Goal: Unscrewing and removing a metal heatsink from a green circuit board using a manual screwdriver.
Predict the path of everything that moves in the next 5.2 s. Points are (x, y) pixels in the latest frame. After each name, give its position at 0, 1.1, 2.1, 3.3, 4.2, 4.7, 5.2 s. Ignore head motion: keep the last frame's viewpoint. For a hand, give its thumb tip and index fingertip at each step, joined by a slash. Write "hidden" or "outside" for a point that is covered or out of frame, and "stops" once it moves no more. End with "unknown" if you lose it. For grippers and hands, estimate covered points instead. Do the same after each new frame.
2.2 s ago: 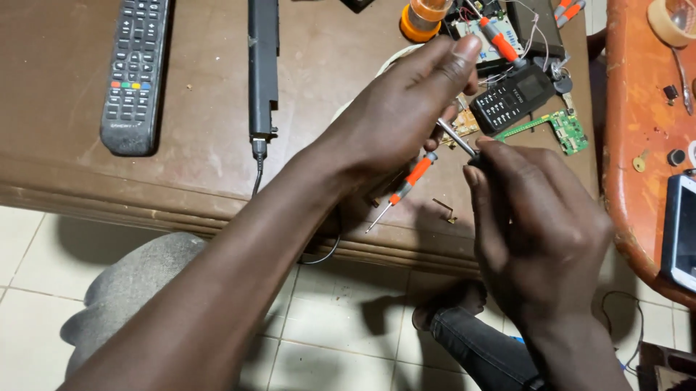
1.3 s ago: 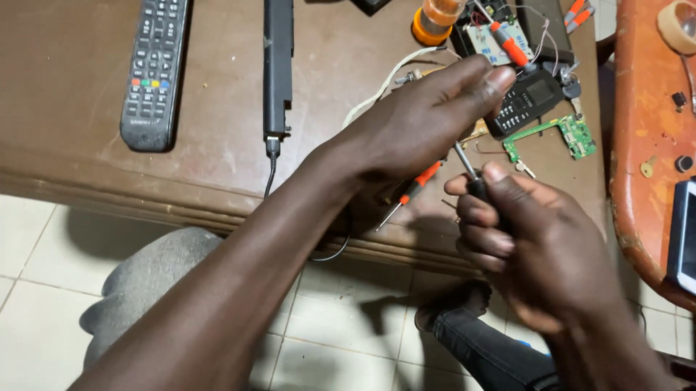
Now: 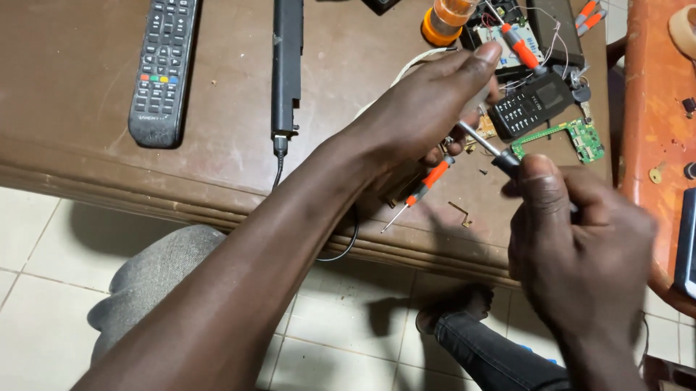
black-handled screwdriver: (511, 166) (521, 155) (569, 155) (553, 160) (575, 156) (576, 157) (568, 161)
finned metal heatsink: (474, 102) (464, 108) (482, 133) (494, 147) (489, 119) (495, 125) (500, 125)
left hand: (495, 41)/(492, 101) (482, 43)/(488, 100) (505, 72)/(524, 118) (517, 92)/(522, 136) (489, 136)/(503, 94) (503, 151)/(514, 106) (497, 151)/(518, 102)
right hand: (532, 163)/(514, 193) (522, 159)/(549, 150) (508, 160)/(515, 154) (501, 167)/(536, 150) (569, 157)/(607, 148) (568, 158)/(606, 149) (554, 161)/(565, 185)

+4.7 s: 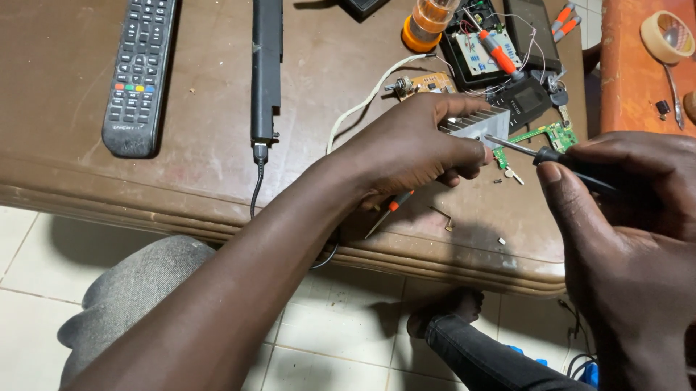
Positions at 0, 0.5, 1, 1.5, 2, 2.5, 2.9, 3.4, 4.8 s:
black-handled screwdriver: (555, 160) (547, 163) (535, 160) (528, 157) (531, 175) (509, 173) (475, 161) (489, 170) (497, 179)
finned metal heatsink: (476, 128) (481, 129) (479, 116) (481, 96) (492, 108) (473, 100) (486, 97) (505, 104) (499, 111)
left hand: (484, 154)/(495, 109) (478, 155)/(498, 106) (479, 140)/(500, 92) (472, 124)/(492, 66) (473, 138)/(505, 71) (490, 102)/(490, 83) (486, 68)/(507, 93) (508, 78)/(530, 96) (502, 107)/(529, 96)
right hand: (547, 160)/(583, 151) (534, 163)/(545, 187) (533, 167)/(557, 155) (519, 164)/(540, 161) (567, 151)/(540, 209) (498, 174)/(507, 164) (476, 180)/(480, 161) (497, 178)/(498, 181) (495, 190)/(509, 183)

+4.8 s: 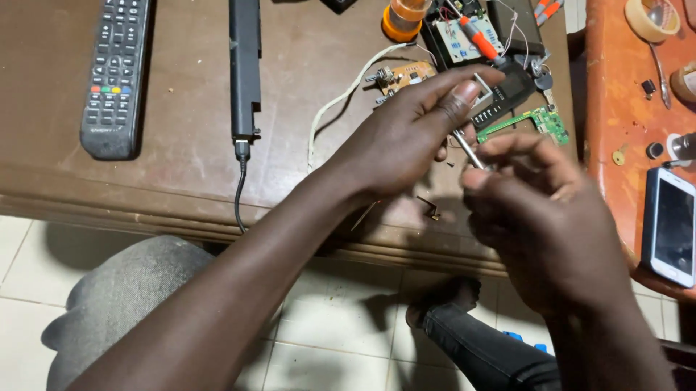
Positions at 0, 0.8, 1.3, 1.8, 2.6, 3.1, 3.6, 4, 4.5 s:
black-handled screwdriver: (478, 164) (471, 160) (509, 150) (530, 181) (528, 192) (526, 201) stops
finned metal heatsink: (476, 96) (485, 103) (464, 95) (431, 90) (461, 130) (466, 130) (536, 131) (566, 135) (580, 133)
left hand: (477, 91)/(506, 80) (482, 100)/(510, 91) (459, 70)/(489, 61) (433, 99)/(436, 63) (470, 127)/(456, 99) (486, 136)/(450, 107) (428, 98)/(427, 94) (543, 232)/(507, 233) (479, 172)/(460, 138)
right hand: (478, 175)/(491, 167) (482, 168)/(479, 166) (518, 153)/(512, 149) (528, 188)/(538, 177) (487, 147)/(488, 135) (480, 162)/(499, 116) (529, 170)/(528, 118) (563, 151)/(569, 123) (571, 149)/(575, 129)

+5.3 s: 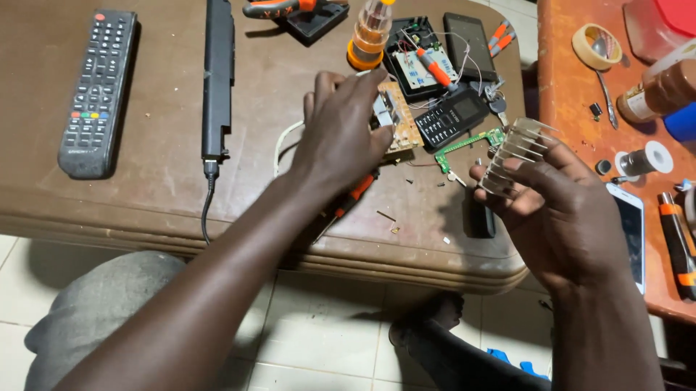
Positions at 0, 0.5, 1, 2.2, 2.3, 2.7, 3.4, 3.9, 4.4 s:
finned metal heatsink: (515, 157) (553, 120) (528, 119) (425, 194) (418, 195) (416, 188) (426, 194) (417, 199) (421, 201)
orange circuit board with three knobs: (389, 117) (442, 173) (451, 171) (380, 121) (382, 122) (384, 114) (396, 114) (396, 120) (388, 121)
left hand: (390, 129)/(384, 72) (411, 173)/(455, 119) (423, 175)/(467, 108) (362, 69)/(408, 64) (371, 75)/(417, 52) (382, 78)/(431, 37) (401, 90)/(452, 47) (401, 94)/(456, 50) (395, 93)/(463, 47)
right hand: (510, 171)/(523, 148) (533, 144)/(550, 140) (518, 144)/(514, 118) (451, 188)/(444, 159) (440, 185)/(442, 162) (437, 186)/(446, 159) (441, 192)/(452, 166) (434, 197)/(448, 174) (438, 196)/(456, 178)

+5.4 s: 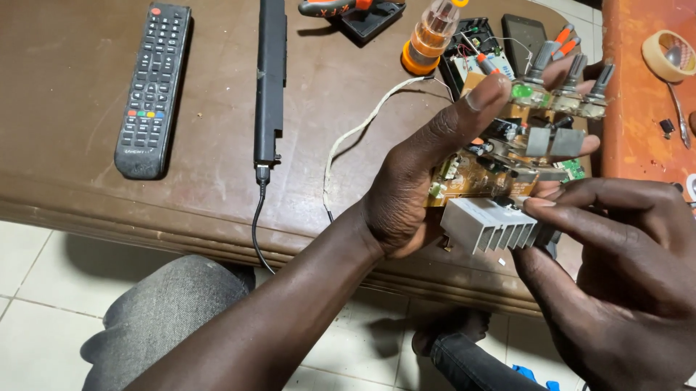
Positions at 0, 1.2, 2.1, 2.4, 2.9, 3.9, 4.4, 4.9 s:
finned metal heatsink: (489, 226) (488, 228) (480, 235) stops
orange circuit board with three knobs: (508, 147) (497, 150) (507, 161) stops
left hand: (481, 104)/(532, 74) (470, 74)/(555, 68) (495, 97)/(564, 84) (498, 104)/(562, 81) (490, 96)/(565, 85) (488, 127)/(523, 97) (486, 133)/(521, 100) (488, 133)/(516, 89)
right hand: (516, 225)/(540, 198) (501, 242)/(525, 209) (504, 249)/(510, 214) (504, 247)/(510, 214) (499, 253)/(518, 203) (499, 260)/(492, 207) (496, 256)/(492, 208) (496, 247)/(496, 203)

